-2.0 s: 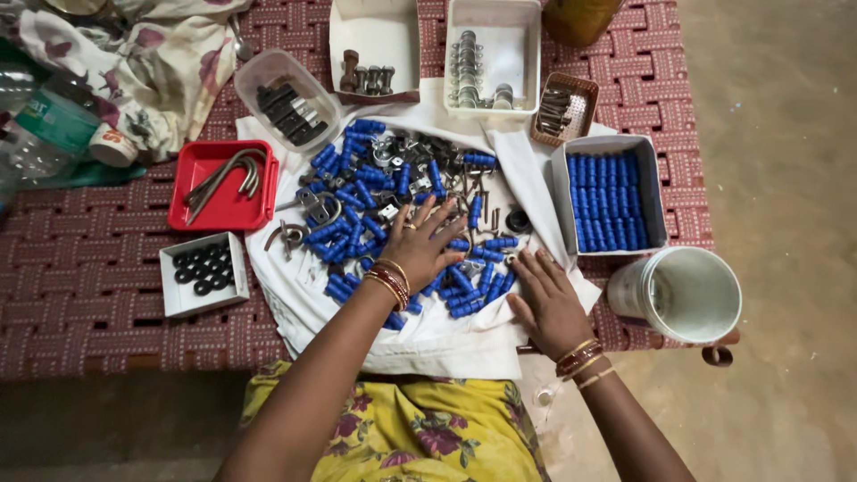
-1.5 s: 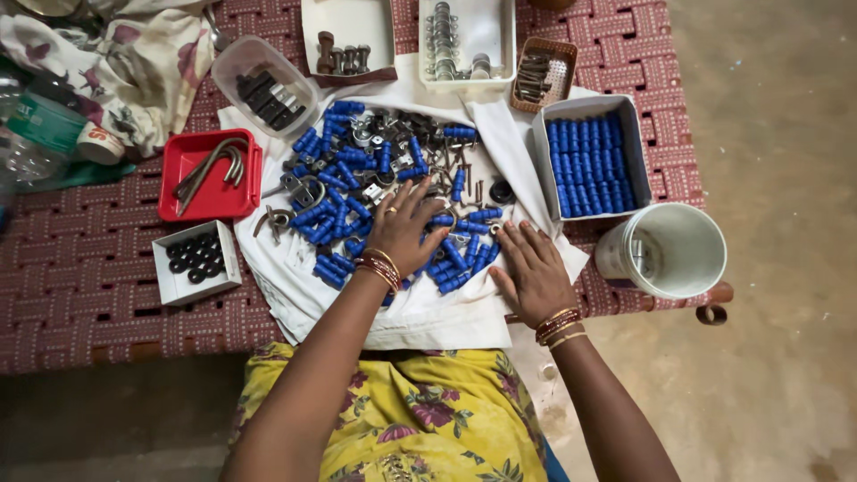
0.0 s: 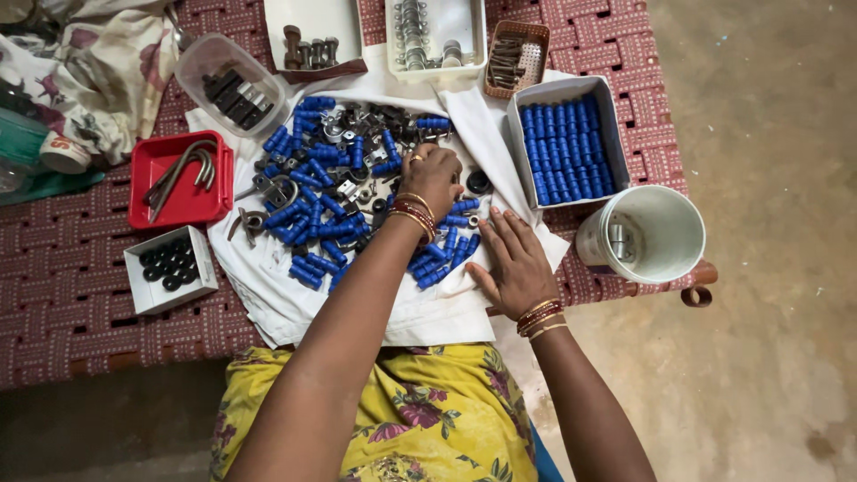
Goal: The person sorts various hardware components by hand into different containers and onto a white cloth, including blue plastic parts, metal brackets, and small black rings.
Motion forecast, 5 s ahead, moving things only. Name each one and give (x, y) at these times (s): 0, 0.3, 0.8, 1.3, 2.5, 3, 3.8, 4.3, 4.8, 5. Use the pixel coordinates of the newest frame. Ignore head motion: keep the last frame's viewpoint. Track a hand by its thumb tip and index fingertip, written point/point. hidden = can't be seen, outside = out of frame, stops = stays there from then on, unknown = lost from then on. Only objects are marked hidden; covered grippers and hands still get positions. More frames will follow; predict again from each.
rusty metal screw: hidden hidden (457, 197) (441, 207) (523, 48) (518, 28) (513, 54) (516, 48) (520, 42) (514, 41)
left hand: (461, 191)/(459, 173) (466, 191)/(466, 183) (452, 214)/(456, 191) (435, 216)/(431, 186) (471, 165)/(473, 118) (475, 155)/(474, 112) (479, 148)/(468, 87) stops
right hand: (471, 265)/(485, 219) (470, 263)/(483, 218) (471, 261)/(485, 220) (447, 245)/(453, 209) (534, 49)/(529, 52) (531, 22)/(528, 19) (502, 80)/(519, 75) (507, 81)/(528, 70) (531, 38)/(534, 42) (524, 40)/(526, 42)

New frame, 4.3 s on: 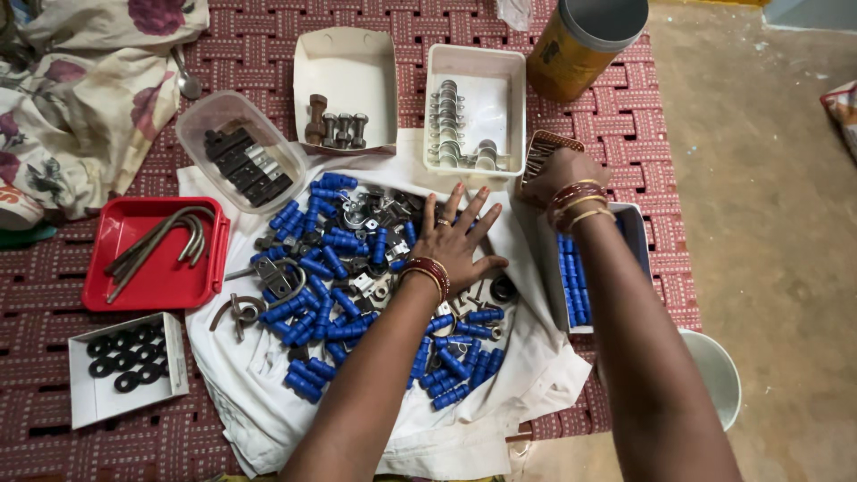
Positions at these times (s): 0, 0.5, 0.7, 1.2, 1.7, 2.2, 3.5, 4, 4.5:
left hand: (507, 264)/(499, 204) (505, 263)/(499, 203) (505, 262)/(499, 203) (504, 262)/(497, 203) (500, 255)/(494, 200) (441, 327)/(435, 283) (406, 358)/(403, 337) (414, 352)/(419, 334) (419, 304)/(416, 299)
right hand: (531, 195)/(551, 186) (559, 159)/(559, 161) (552, 160)/(552, 161) (554, 160)/(550, 157) (526, 317)/(528, 303) (494, 391)/(501, 356) (486, 397)/(500, 353) stops

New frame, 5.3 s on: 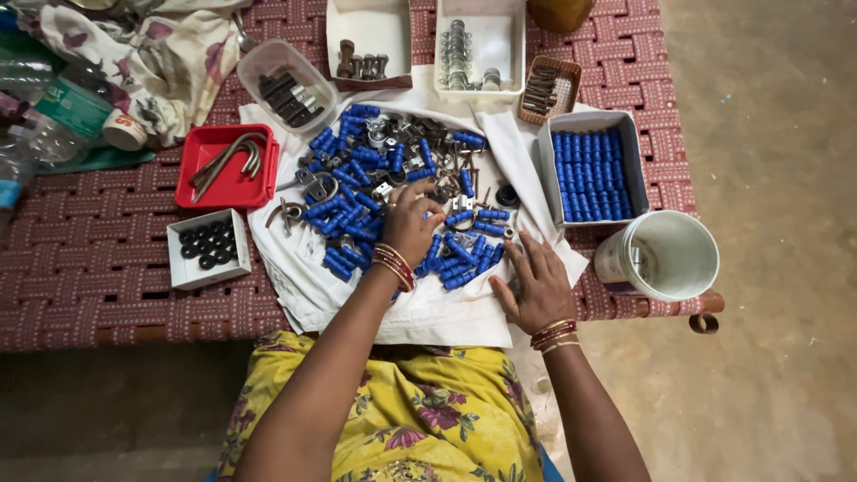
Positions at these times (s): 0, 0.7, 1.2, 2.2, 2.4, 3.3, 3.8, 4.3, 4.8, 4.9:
thin metal screw: (437, 214) (491, 203) (557, 128) (548, 92) (544, 93) hidden hidden hidden hidden hidden
left hand: (443, 218)/(439, 217) (486, 201)/(484, 196) (510, 166)/(507, 143) (521, 165)/(510, 125) (520, 165)/(509, 125) (493, 178)/(490, 141) (445, 252)/(439, 209) (438, 243)/(427, 209) (436, 239)/(431, 217) (453, 241)/(440, 221)
right hand: (495, 278)/(510, 240) (500, 213)/(500, 194) (562, 127)/(561, 122) (552, 95)/(553, 95) (553, 94)/(551, 96) (517, 186)/(521, 170) (486, 283)/(487, 238) (486, 287)/(495, 238) (491, 280)/(503, 243) (491, 281)/(504, 244)

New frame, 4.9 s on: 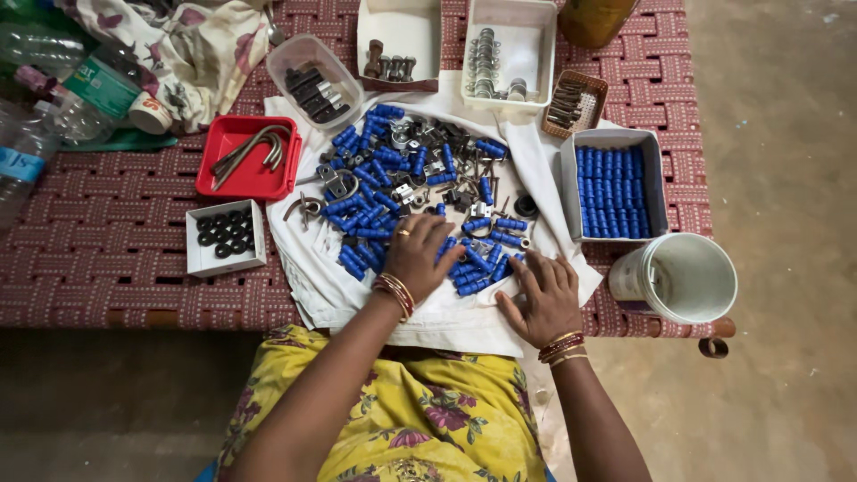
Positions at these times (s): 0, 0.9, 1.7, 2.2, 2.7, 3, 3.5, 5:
blue plastic wall plug: (499, 269) (509, 265) (572, 256) (610, 199) hidden hidden hidden hidden
left hand: (464, 251)/(452, 229) (496, 285)/(503, 251) (534, 268)/(535, 219) (578, 247)/(590, 193) (577, 249)/(582, 185) (580, 249)/(585, 185) (578, 249)/(585, 187) (461, 289)/(452, 239)
right hand: (499, 293)/(515, 256) (507, 292)/(528, 254) (570, 263)/(585, 253) (610, 218)/(611, 196) (600, 220)/(595, 210) (599, 216)/(589, 210) (601, 215)/(590, 207) (498, 283)/(513, 255)

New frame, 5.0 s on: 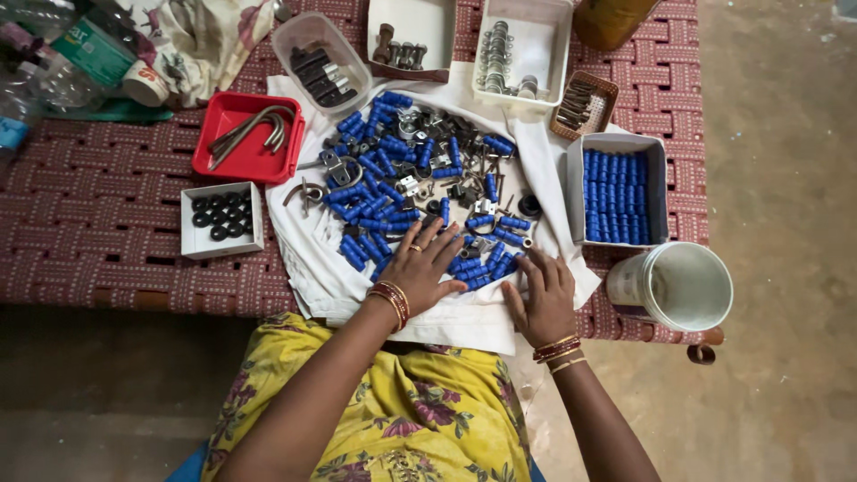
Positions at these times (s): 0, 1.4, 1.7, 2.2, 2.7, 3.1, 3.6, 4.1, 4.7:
long rusty screw: hidden hidden hidden hidden hidden (497, 213) (478, 231) (502, 242) (629, 119)
left hand: (466, 287)/(460, 236) (462, 281)/(457, 246) (468, 255)/(465, 234) (505, 204)/(499, 201) (502, 210)/(500, 210) (499, 219)/(490, 213) (472, 245)/(473, 227) (495, 253)/(496, 233) (515, 205)/(522, 178)
right hand: (505, 283)/(521, 255) (497, 284)/(521, 253) (500, 285)/(524, 253) (498, 286)/(524, 251) (499, 285)/(526, 253) (501, 287)/(528, 257) (509, 285)/(533, 260) (502, 264)/(510, 241) (617, 128)/(626, 118)

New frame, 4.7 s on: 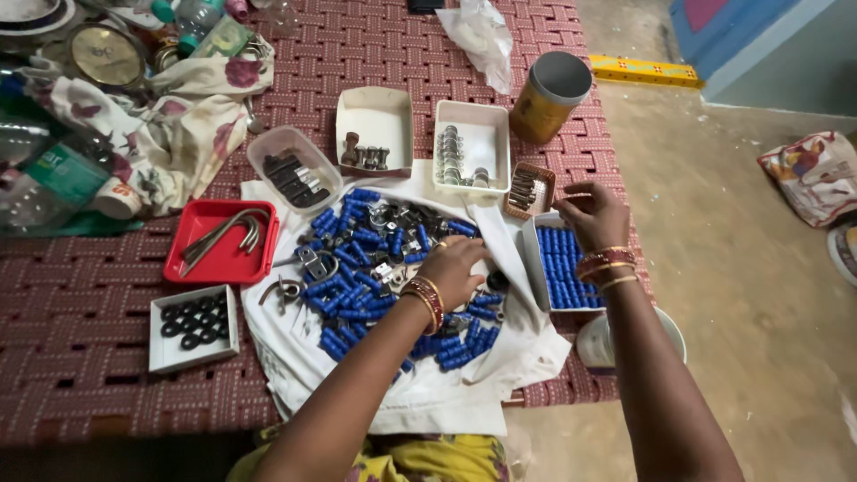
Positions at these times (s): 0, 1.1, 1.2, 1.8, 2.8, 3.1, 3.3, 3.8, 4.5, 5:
long rusty screw: (572, 197) (533, 176) (530, 176) hidden hidden hidden hidden hidden hidden hidden
left hand: (483, 279)/(487, 254) (479, 254)/(487, 234) (477, 255)/(487, 235) (462, 274)/(467, 254) (452, 343)/(431, 299) (443, 338)/(433, 304) (446, 341)/(436, 308) (463, 372)/(461, 334) (496, 368)/(496, 325) (499, 366)/(511, 327)
right hand: (563, 205)/(569, 196) (539, 176)/(537, 171) (537, 176)/(539, 172) (526, 230)/(525, 224) (502, 361)/(506, 333) (503, 360)/(507, 333) (504, 361)/(509, 334) (505, 364)/(513, 342) (511, 367)/(520, 343) (506, 369)/(525, 336)

